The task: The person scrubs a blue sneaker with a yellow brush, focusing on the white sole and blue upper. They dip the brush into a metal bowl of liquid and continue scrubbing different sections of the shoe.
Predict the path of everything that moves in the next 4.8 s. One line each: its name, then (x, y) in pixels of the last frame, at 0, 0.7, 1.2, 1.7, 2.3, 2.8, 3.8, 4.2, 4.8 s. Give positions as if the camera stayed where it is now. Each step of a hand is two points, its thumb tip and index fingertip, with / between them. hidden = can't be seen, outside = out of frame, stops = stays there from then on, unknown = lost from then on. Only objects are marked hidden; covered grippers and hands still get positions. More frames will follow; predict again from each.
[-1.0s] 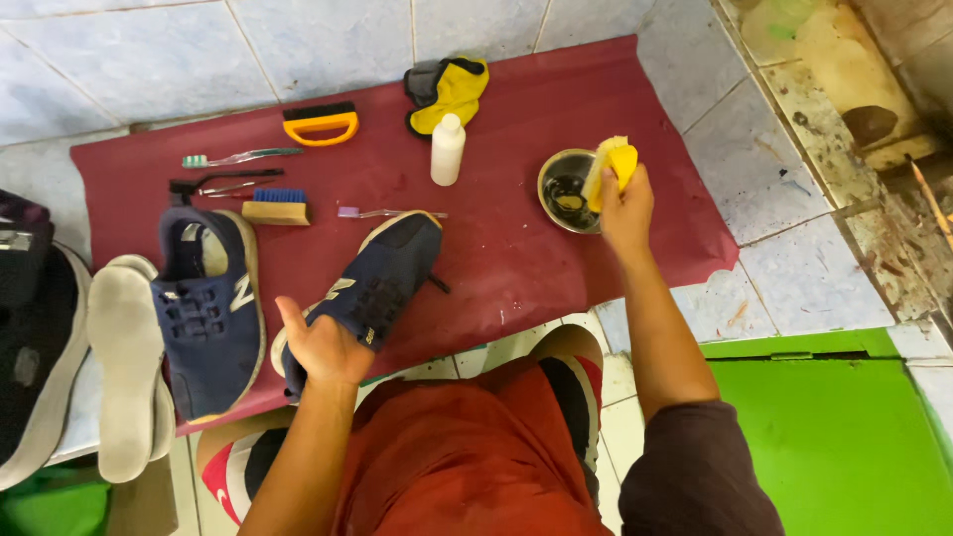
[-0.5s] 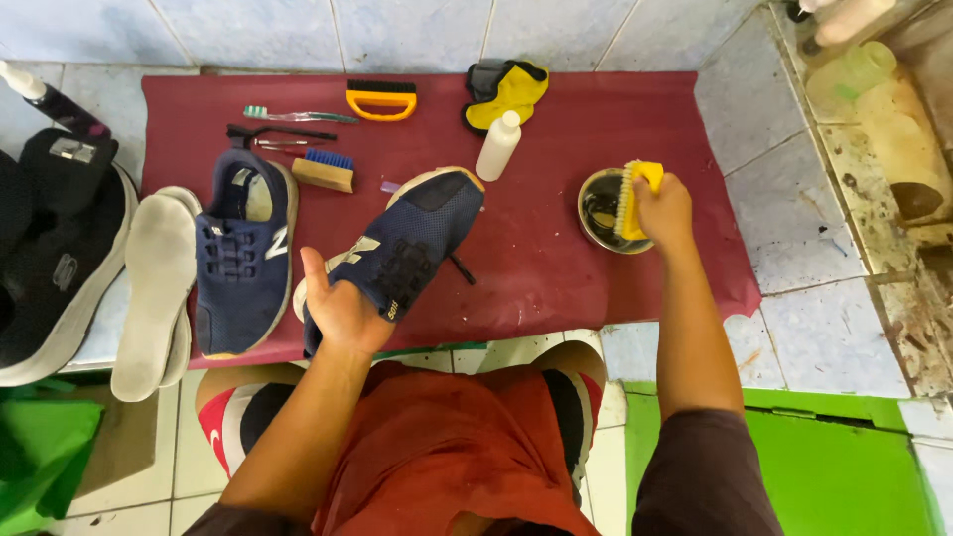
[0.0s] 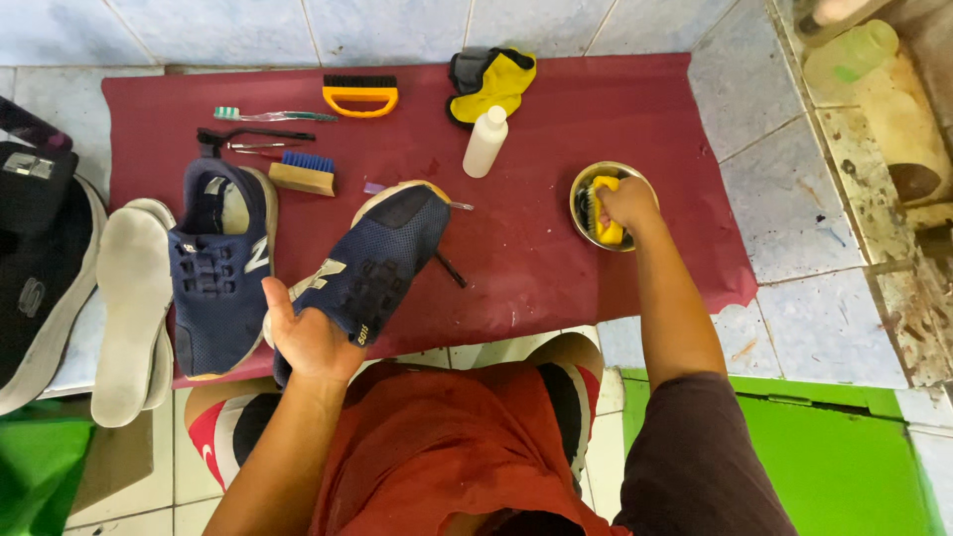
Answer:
navy blue sneaker: (372, 271) (381, 276) (360, 257) (356, 253) (378, 252) (390, 256) (402, 292) (386, 301) (396, 296)
yellow scrub brush with white bristles: (603, 208) (654, 191) (705, 208) (655, 206) (439, 256) (462, 260) (468, 285) (416, 321) (436, 299)
left hand: (266, 290)/(355, 254) (299, 281)/(366, 256) (303, 260)/(364, 239) (358, 266)/(382, 268) (386, 298)/(406, 286) (346, 281)/(393, 267) (465, 324)/(436, 285) (437, 315)/(421, 284) (447, 315)/(446, 286)
right hand: (594, 194)/(598, 221) (655, 194)/(663, 194) (680, 200)/(696, 193) (650, 213)/(667, 204) (424, 303)/(464, 291) (445, 297)/(480, 301) (447, 288)/(484, 304) (412, 304)/(453, 320) (441, 278)/(478, 289)

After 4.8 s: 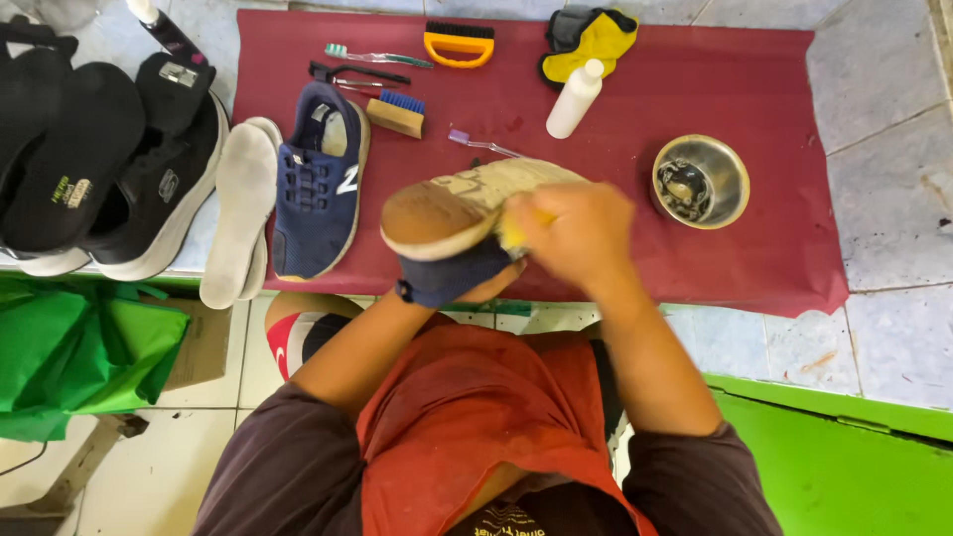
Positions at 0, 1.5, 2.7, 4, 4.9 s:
navy blue sneaker: (474, 231) (508, 205) (499, 214) (522, 198) (514, 198)
yellow scrub brush with white bristles: (518, 228) (536, 227) (551, 209) (520, 242) (528, 224)
left hand: (519, 257)/(523, 227) (466, 197)/(538, 213) (416, 214)/(514, 226) (411, 212)/(478, 245) (416, 218)/(509, 238)
right hand: (527, 206)/(559, 224) (515, 249)/(544, 274) (532, 233)/(559, 257) (513, 250)/(529, 280) (516, 245)/(539, 274)

